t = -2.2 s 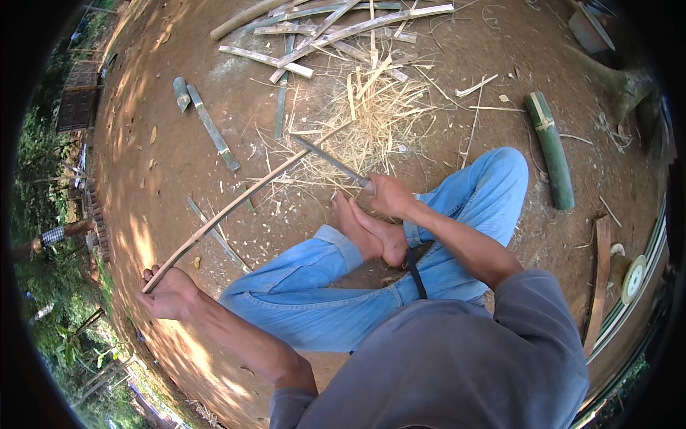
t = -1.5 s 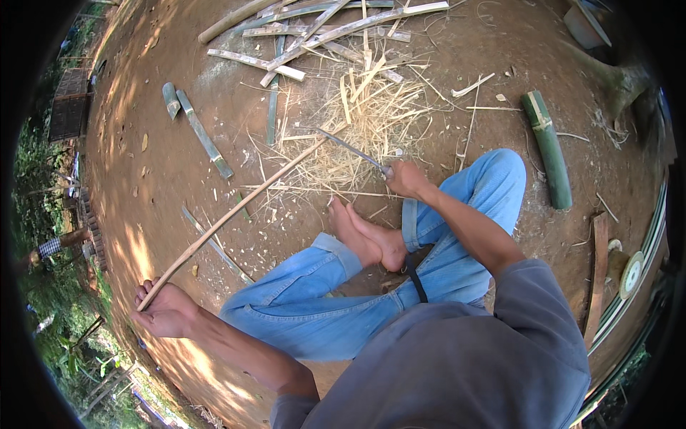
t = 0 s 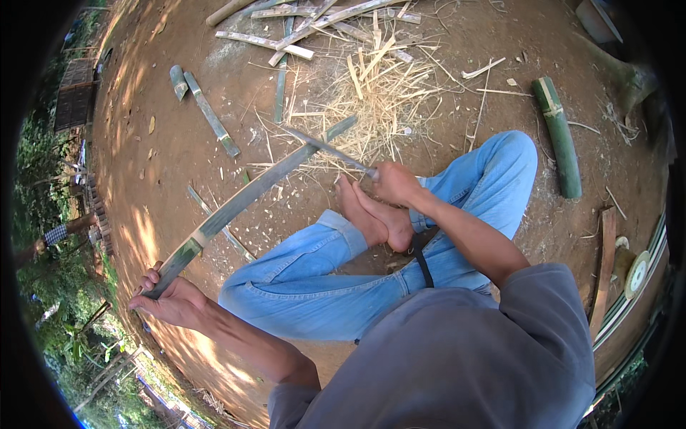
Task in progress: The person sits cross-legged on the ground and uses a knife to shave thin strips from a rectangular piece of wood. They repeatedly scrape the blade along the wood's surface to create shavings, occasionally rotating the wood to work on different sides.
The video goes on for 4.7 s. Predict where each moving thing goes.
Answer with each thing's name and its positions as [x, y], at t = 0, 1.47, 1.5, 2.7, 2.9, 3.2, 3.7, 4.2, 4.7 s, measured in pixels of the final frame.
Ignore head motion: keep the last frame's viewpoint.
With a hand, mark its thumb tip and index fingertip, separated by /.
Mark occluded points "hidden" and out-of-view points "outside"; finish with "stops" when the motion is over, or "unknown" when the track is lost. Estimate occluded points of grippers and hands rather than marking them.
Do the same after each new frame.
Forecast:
long split bamboo slat: [249, 194] [255, 201] [254, 200] [255, 198] [254, 199] [233, 180] [221, 190] [233, 204] [242, 201]
large knife with wooden handle: [336, 153] [338, 165] [339, 162] [370, 146] [355, 153] [386, 134] [347, 158] [288, 187] [344, 153]
left hand: [131, 311]/[146, 294] [138, 316]/[147, 304] [137, 315]/[146, 303] [132, 308]/[144, 303] [131, 306]/[141, 300] [117, 272]/[115, 251] [120, 255]/[121, 251] [146, 294]/[148, 286] [149, 303]/[155, 294]
right hand: [377, 184]/[378, 180] [380, 189]/[384, 187] [385, 184]/[390, 182] [394, 179]/[397, 177] [395, 174]/[398, 174] [404, 163]/[410, 167] [369, 195]/[376, 189] [346, 215]/[349, 207] [371, 185]/[377, 187]

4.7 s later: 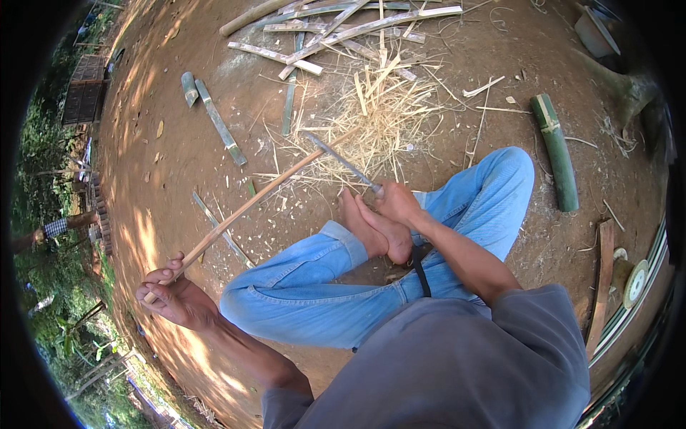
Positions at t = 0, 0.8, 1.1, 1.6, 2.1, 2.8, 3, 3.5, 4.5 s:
long split bamboo slat: [251, 203] [261, 200] [260, 204] [258, 208] [256, 214] [261, 221] [260, 217] [256, 212] [269, 224]
large knife with wooden handle: [348, 165] [342, 162] [329, 174] [320, 184] [292, 195] [293, 215] [307, 185] [359, 162] [319, 190]
left hand: [153, 293]/[159, 285] [150, 285]/[157, 289] [149, 287]/[159, 292] [155, 291]/[162, 296] [168, 298]/[164, 298] [176, 302]/[174, 304] [174, 304]/[173, 305] [177, 299]/[160, 295] [196, 305]/[171, 311]
right hand: [373, 197]/[379, 199] [364, 203]/[368, 196] [361, 210]/[362, 201] [368, 199]/[374, 196] [344, 236]/[342, 227] [356, 225]/[354, 214] [355, 213]/[358, 206] [376, 200]/[381, 195] [360, 223]/[361, 215]

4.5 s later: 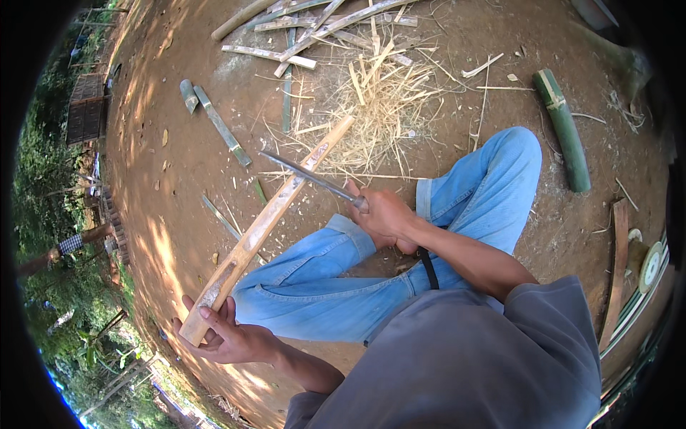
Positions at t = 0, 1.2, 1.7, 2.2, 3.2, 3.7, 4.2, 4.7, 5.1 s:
long split bamboo slat: [266, 220] [265, 218] [264, 218] [258, 227] [263, 211] [259, 208] [255, 207] [258, 206] [260, 206]
large knife with wooden handle: [318, 180] [312, 181] [326, 173] [292, 198] [335, 151] [357, 139] [351, 136] [368, 130] [353, 137]
left hand: [198, 305]/[177, 313] [200, 305]/[179, 315] [200, 306]/[178, 314] [206, 318]/[180, 315] [197, 311]/[179, 308] [192, 308]/[179, 303] [185, 301]/[168, 300] [189, 303]/[169, 299] [193, 307]/[172, 302]
right hand: [363, 211]/[363, 203] [363, 190]/[367, 184] [370, 185]/[378, 183] [355, 224]/[353, 214] [378, 169]/[382, 165] [388, 155]/[392, 154] stops

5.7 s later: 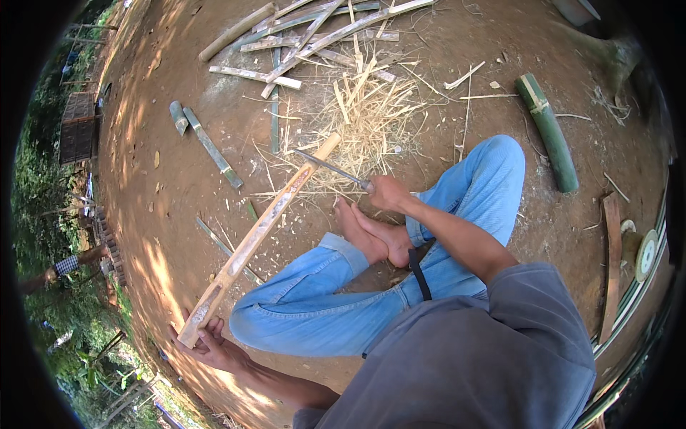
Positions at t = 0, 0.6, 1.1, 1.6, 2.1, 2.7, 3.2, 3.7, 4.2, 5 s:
long split bamboo slat: [258, 232] [255, 235] [251, 237] [252, 231] [255, 227] [250, 231] [242, 245] [246, 235] [243, 243] [248, 243]
large knife with wooden handle: [337, 171] [330, 181] [352, 162] [363, 153] [333, 176] [321, 191] [310, 190] [355, 153] [332, 166] [358, 154]
left hand: [197, 329]/[174, 325] [187, 328]/[176, 323] [183, 323]/[181, 319] [183, 321]/[185, 320] [181, 319]/[187, 322] [179, 315]/[186, 323] [181, 315]/[187, 326] [183, 308]/[186, 319] [185, 312]/[190, 324] [188, 317]/[186, 317]
right hand: [370, 189]/[375, 190] [372, 195]/[374, 190] [380, 187]/[383, 181] [385, 175]/[390, 174] [372, 190]/[375, 186] [371, 192]/[372, 189] [357, 202]/[360, 197] [372, 182]/[378, 179] [367, 191]/[369, 185] [379, 179]/[383, 179]

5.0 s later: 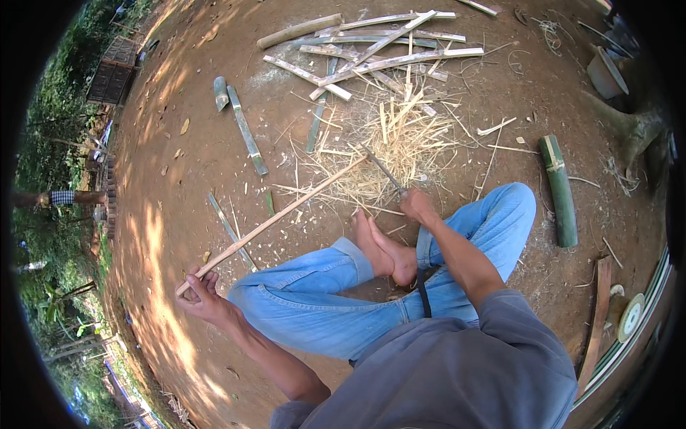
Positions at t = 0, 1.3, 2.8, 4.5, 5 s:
long split bamboo slat: [270, 221] [257, 232] [278, 235] [281, 219] [280, 214]
large knife with wooden handle: [387, 173] [380, 179] [324, 226] [349, 208] [391, 179]
left hand: [187, 274]/[183, 275] [199, 279]/[185, 270] [213, 308]/[194, 289] [191, 290]/[183, 277] [185, 285]/[180, 271]
right hand: [400, 200]/[403, 201] [408, 202]/[413, 200] [384, 237]/[386, 233] [387, 229]/[393, 224] [397, 213]/[403, 213]

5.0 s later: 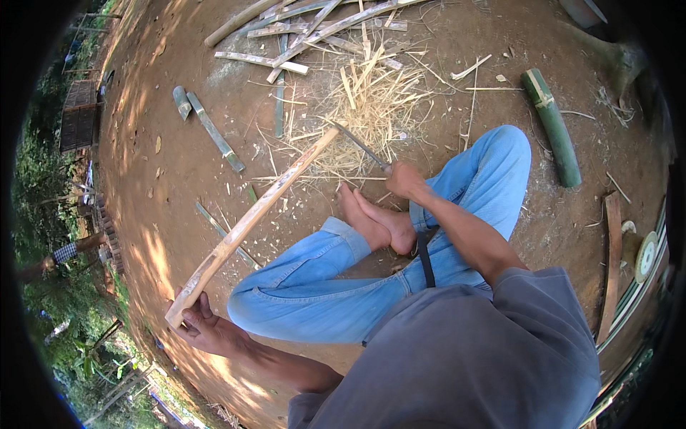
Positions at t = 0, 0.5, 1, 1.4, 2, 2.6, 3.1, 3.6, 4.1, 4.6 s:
long split bamboo slat: [253, 217] [249, 213] [251, 212] [209, 206] [235, 105] [322, 196] [265, 213] [223, 209] [226, 226] [236, 232]
large knife with wooden handle: [364, 148] [316, 181] [348, 154] [366, 122] [378, 136] [378, 136] [369, 124] [373, 126] [259, 215] [258, 244]
left hand: [180, 315]/[174, 302] [173, 309]/[175, 305] [173, 306]/[177, 300] [128, 271]/[132, 271] [98, 167]/[103, 144] [350, 288]/[330, 267] [257, 290]/[252, 281] [170, 281]/[171, 273] [172, 298]/[171, 289] [187, 309]/[186, 302]
right hand: [381, 181]/[387, 179] [366, 193]/[371, 187] [382, 172]/[387, 170] [377, 151]/[386, 131] [309, 197]/[313, 194] [328, 196]/[328, 209] [391, 136]/[395, 132] [391, 150]/[399, 147] [332, 242]/[327, 218] [331, 255]/[331, 238]

